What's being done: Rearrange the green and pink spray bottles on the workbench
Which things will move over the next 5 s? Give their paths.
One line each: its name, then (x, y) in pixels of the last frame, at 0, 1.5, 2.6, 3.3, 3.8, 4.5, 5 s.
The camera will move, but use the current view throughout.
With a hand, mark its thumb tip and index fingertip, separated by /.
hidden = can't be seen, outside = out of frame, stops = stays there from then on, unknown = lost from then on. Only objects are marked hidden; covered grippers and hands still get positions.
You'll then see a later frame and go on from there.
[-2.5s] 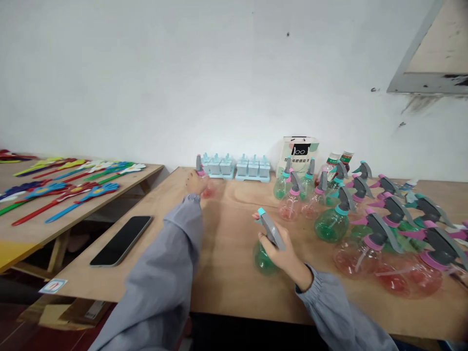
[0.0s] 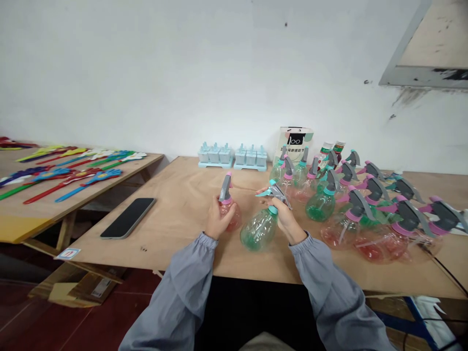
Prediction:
pink spray bottle: (230, 210) (229, 209) (232, 218) (230, 215) (215, 204) (192, 186) (193, 176)
green spray bottle: (262, 223) (295, 208) (292, 208) (292, 209) (292, 208) (287, 210) (281, 212)
left hand: (234, 205)/(225, 198) (237, 197)/(229, 179) (231, 193)/(234, 188) (230, 192)/(231, 191) (223, 189)/(225, 183) (200, 191)/(188, 183) unknown
right hand: (266, 202)/(263, 196) (289, 199)/(296, 196) (287, 201)/(292, 193) (287, 200)/(292, 193) (287, 200)/(292, 193) (282, 204)/(287, 197) (275, 210)/(279, 201)

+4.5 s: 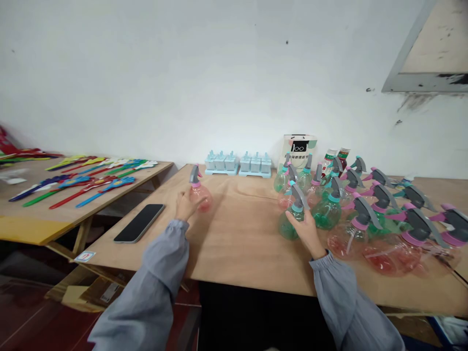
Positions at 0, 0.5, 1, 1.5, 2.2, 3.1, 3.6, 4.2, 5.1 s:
pink spray bottle: (200, 193) (201, 183) (202, 171) stops
green spray bottle: (292, 217) (285, 215) (272, 219) (259, 223) (244, 224) (254, 237) (252, 237) (243, 225) (187, 195)
pink spray bottle: (287, 193) (287, 193) (287, 193) (287, 193) (288, 203) (286, 214) stops

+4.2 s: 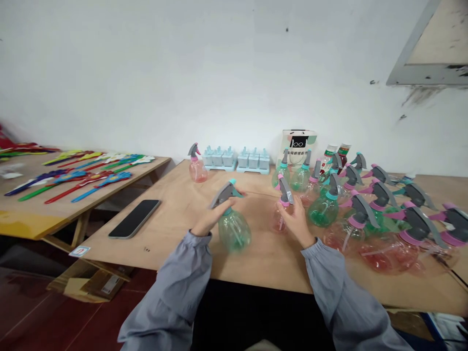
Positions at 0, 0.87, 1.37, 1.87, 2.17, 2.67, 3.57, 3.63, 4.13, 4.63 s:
green spray bottle: (233, 223) (182, 191) (182, 187) (183, 182) stops
pink spray bottle: (282, 212) (281, 212) (273, 213) (271, 212) (261, 215) (241, 219) (236, 232) (239, 233) (244, 237) (246, 238)
green spray bottle: (280, 173) (280, 173) (280, 173) (280, 173) (280, 173) (281, 173) (278, 214) (280, 216) stops
left hand: (237, 197)/(241, 194) (191, 194)/(175, 188) unknown
right hand: (279, 203)/(281, 201) (278, 204)/(280, 201) (270, 209)/(271, 206) (268, 214)/(269, 207) (259, 218)/(259, 203) (274, 175)/(287, 167) (271, 214)/(281, 203) (272, 218)/(282, 205) stops

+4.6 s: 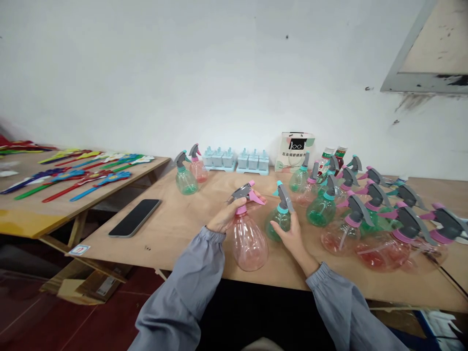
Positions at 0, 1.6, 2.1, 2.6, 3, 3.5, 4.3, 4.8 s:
pink spray bottle: (248, 235) (161, 202) (166, 192) stops
green spray bottle: (279, 217) (278, 219) (278, 218) (279, 219) (274, 221) (261, 226) (245, 230) (249, 237)
pink spray bottle: (343, 231) (343, 231) (343, 231) (343, 231) (343, 231) (343, 231) (287, 215) (287, 214)
left hand: (250, 197)/(254, 200) (170, 202)/(152, 198) (178, 191)/(159, 187) (180, 191)/(160, 186) (203, 194)/(187, 184) (270, 205)/(266, 193) (248, 202)/(254, 197) (253, 208)/(258, 204)
right hand: (272, 221)/(282, 207) (272, 220)/(282, 207) (272, 220)/(281, 208) (272, 220)/(281, 208) (273, 223)/(278, 208) (297, 233)/(302, 217) (284, 206)/(284, 202) (284, 205)/(287, 200)

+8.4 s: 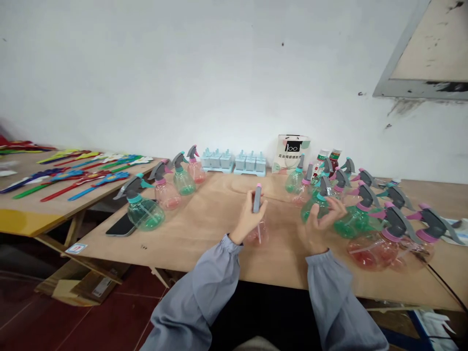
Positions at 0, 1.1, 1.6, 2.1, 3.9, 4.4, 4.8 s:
pink spray bottle: (257, 223) (244, 229) (245, 225) (241, 221) hidden (212, 166) (212, 166)
green spray bottle: (316, 205) (284, 217) (284, 216) (283, 216) (278, 220) (267, 219) (257, 216)
left hand: (267, 201)/(261, 195) (241, 205)/(243, 200) (242, 202)/(246, 197) (237, 200)/(238, 197) unknown
right hand: (313, 205)/(322, 195) (284, 208)/(286, 208) (283, 208)/(286, 209) (283, 208)/(286, 206) (278, 211)/(278, 209) (261, 220)/(267, 208) (275, 209)/(287, 196)

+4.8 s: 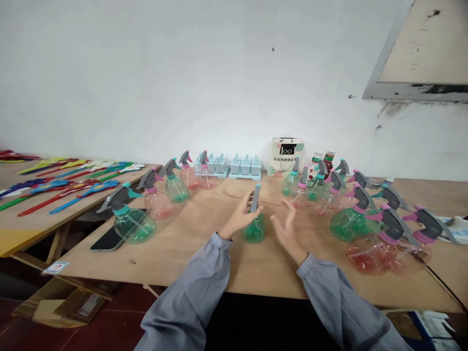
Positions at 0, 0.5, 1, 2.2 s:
green spray bottle: (254, 222) (239, 222) (243, 230) (243, 229)
pink spray bottle: (299, 194) (291, 197) (282, 213) (282, 212)
left hand: (262, 206)/(258, 190) (243, 197)/(244, 192) (240, 205)/(245, 198) (241, 205)/(245, 202)
right hand: (271, 215)/(283, 200) (283, 196)/(292, 188) (275, 213)/(282, 204) (275, 214)/(282, 204)

